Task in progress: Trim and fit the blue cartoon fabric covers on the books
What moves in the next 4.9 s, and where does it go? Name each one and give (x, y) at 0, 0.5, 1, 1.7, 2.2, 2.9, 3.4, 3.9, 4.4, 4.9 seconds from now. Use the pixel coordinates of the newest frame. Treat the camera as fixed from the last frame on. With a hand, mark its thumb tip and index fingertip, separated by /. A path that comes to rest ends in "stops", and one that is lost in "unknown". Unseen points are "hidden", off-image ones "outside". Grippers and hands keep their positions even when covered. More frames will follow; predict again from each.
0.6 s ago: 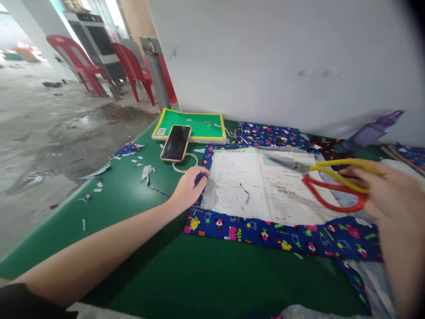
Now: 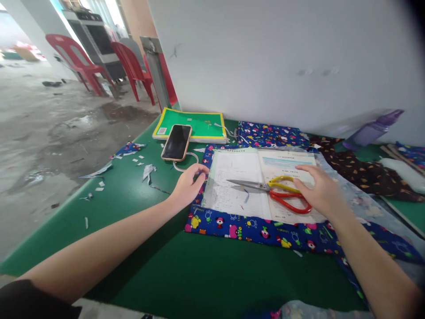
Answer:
red and yellow handled scissors: (270, 189) (268, 189) (272, 177) (258, 184) (238, 204) (245, 206) (241, 205) (240, 206) (241, 206) (264, 180)
blue cartoon fabric cover: (271, 233) (271, 233) (271, 234) (265, 233) (251, 234) (253, 235) (253, 235) (253, 235) (254, 235) (262, 232)
left hand: (204, 174)/(209, 173) (196, 205)/(198, 190) (201, 197)/(204, 192) (210, 212)/(212, 218) (203, 212)/(208, 201) (201, 208)/(209, 199) (202, 209)/(209, 199) (201, 208)/(208, 198) (202, 208)/(209, 200) (201, 207)/(205, 196)
right hand: (297, 179)/(296, 169) (286, 198)/(278, 184) (285, 188)/(283, 174) (257, 202)/(265, 180) (245, 216)/(246, 195) (256, 215)/(253, 195) (252, 216)/(249, 195) (250, 216)/(251, 200) (252, 211)/(253, 201) (267, 191)/(272, 182)

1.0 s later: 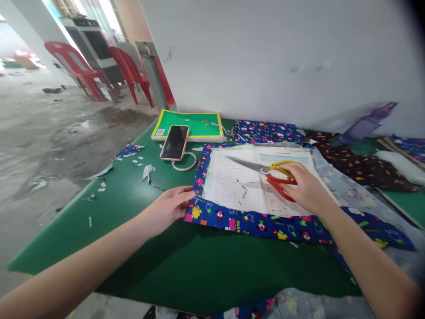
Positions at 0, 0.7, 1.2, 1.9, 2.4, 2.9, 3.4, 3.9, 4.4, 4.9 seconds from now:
red and yellow handled scissors: (268, 172) (253, 179) (235, 199) (242, 200) (238, 200) (237, 201) (238, 201) (259, 175) (267, 166) (251, 197)
blue cartoon fabric cover: (268, 227) (262, 226) (249, 228) (251, 229) (251, 229) (251, 229) (252, 229) (259, 225) (261, 226) (257, 229)
left hand: (198, 193)/(201, 188) (207, 206)/(210, 212) (200, 207)/(205, 197) (198, 203)/(206, 195) (199, 203)/(206, 195) (198, 203)/(205, 194) (199, 203)/(206, 196) (198, 202)/(202, 193) (206, 205)/(208, 198) (209, 205)/(209, 197)
right hand: (280, 182)/(278, 168) (252, 196)/(260, 175) (241, 209)/(242, 191) (252, 209)/(249, 190) (248, 210)/(245, 190) (247, 210)/(247, 194) (248, 206)/(249, 196) (262, 185)/(266, 176) (260, 187)/(274, 167) (259, 208)/(262, 190)

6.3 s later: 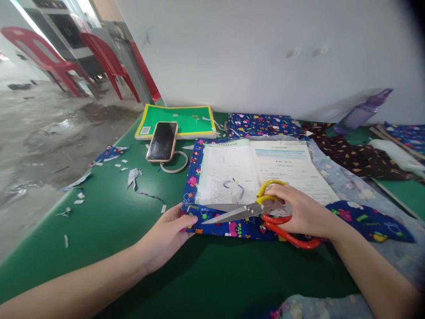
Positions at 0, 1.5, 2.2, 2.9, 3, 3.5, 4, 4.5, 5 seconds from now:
red and yellow handled scissors: (258, 210) (283, 175) (266, 210) (262, 213) (264, 211) (260, 215) stops
blue cartoon fabric cover: (255, 230) (265, 231) (262, 233) (259, 234) (260, 233) (258, 234) (255, 235) stops
left hand: (202, 214)/(202, 198) (221, 222)/(218, 220) (210, 216)/(208, 217) (212, 216)/(212, 218) (214, 215)/(213, 218) (217, 216)/(217, 220) (217, 215)/(216, 220) (217, 216)/(216, 221) (213, 213)/(212, 217)
right hand: (272, 221)/(263, 199) (283, 193)/(297, 171) (278, 221)/(275, 202) (276, 223)/(274, 204) (276, 223)/(274, 204) (275, 224)/(273, 208) (271, 226)/(271, 210) stops

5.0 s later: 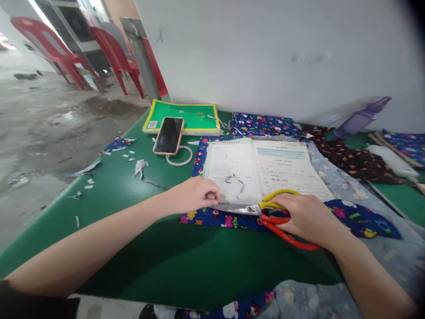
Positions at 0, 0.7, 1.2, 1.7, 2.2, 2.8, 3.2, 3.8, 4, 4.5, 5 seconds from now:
red and yellow handled scissors: (258, 210) (255, 208) (251, 210) (250, 210) (250, 211) (251, 212) (249, 210) (245, 209) stops
blue cartoon fabric cover: (254, 224) (253, 223) (251, 224) (250, 223) (250, 224) (252, 224) (250, 224) (246, 224) stops
left hand: (216, 202)/(215, 206) (217, 203)/(215, 207) (218, 202)/(218, 205) (211, 191)/(208, 195) (195, 207)/(193, 202) (193, 212)/(192, 203) (200, 205)/(197, 206) (191, 201)/(194, 203) (189, 202)/(194, 203) (189, 203)/(192, 205) (189, 204)/(189, 204)
right hand: (270, 216)/(271, 206) (266, 235)/(268, 208) (263, 221)/(264, 207) (262, 221)/(262, 206) (262, 222)/(262, 206) (262, 222)/(263, 207) (260, 222)/(261, 207) (256, 221)/(259, 207) stops

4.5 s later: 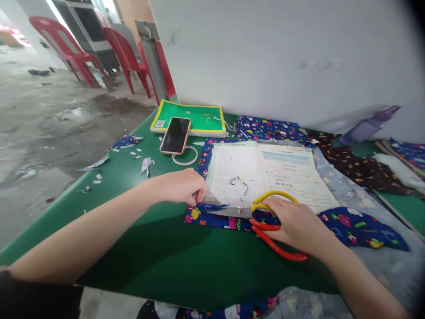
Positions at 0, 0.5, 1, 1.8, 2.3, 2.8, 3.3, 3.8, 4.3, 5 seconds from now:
red and yellow handled scissors: (249, 213) (249, 213) (250, 214) (250, 213) (249, 212) (247, 213) (241, 212) stops
blue cartoon fabric cover: (249, 226) (249, 226) (249, 226) (249, 226) (249, 226) (247, 226) (243, 226) stops
thin blue fabric strip: (215, 206) (216, 206) (215, 203) (215, 203) (215, 202) (210, 197) (208, 198) (210, 197) (209, 203) (214, 201)
left hand: (194, 203)/(197, 205) (194, 204)/(194, 203) (195, 205)/(193, 203) (193, 202)/(193, 204) (192, 200)/(193, 204) (191, 200)/(192, 205) (197, 202)/(195, 204) (198, 198)/(195, 203) (197, 198)/(194, 201) (202, 199)/(200, 202)
right hand: (261, 224)/(263, 209) (260, 225)/(261, 210) (262, 225)/(266, 215) (262, 243)/(265, 213) (262, 232)/(263, 209) (262, 225)/(262, 208) (253, 225)/(256, 210) (254, 224)/(256, 209) (250, 223)/(250, 207) (252, 222)/(252, 207)

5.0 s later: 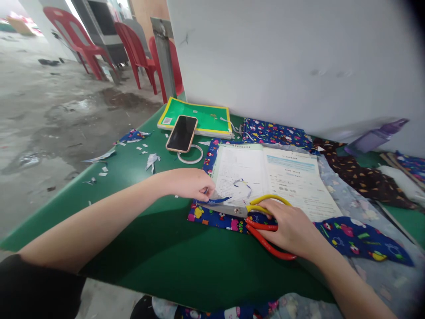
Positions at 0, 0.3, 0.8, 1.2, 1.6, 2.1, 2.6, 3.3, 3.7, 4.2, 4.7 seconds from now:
red and yellow handled scissors: (244, 213) (242, 212) (241, 212) (241, 213) (242, 213) (241, 213) (242, 212) (269, 187) (286, 178) (280, 183) (263, 189)
blue cartoon fabric cover: (244, 228) (243, 227) (242, 228) (242, 228) (242, 228) (242, 228) (262, 227) (262, 227) (262, 227) (262, 227) (258, 228)
thin blue fabric strip: (218, 201) (219, 201) (219, 200) (218, 200) (218, 199) (218, 196) (217, 191) (198, 148) (200, 152) stops
left hand: (207, 199)/(205, 202) (208, 198)/(204, 201) (206, 198)/(204, 201) (206, 198)/(205, 201) (206, 197)/(204, 202) (207, 196)/(204, 200) (207, 192)/(205, 196) (196, 148)/(200, 143) (201, 185)/(201, 173) (193, 181)/(196, 174) (210, 208)/(210, 197)
right hand: (256, 225)/(256, 210) (254, 225)/(254, 210) (255, 227)/(253, 209) (256, 226)/(253, 210) (257, 225)/(254, 211) (258, 226)/(254, 213) (255, 226)/(255, 212) (276, 205)/(283, 192) (288, 194)/(294, 182) (272, 205)/(286, 183) (260, 215)/(270, 190)

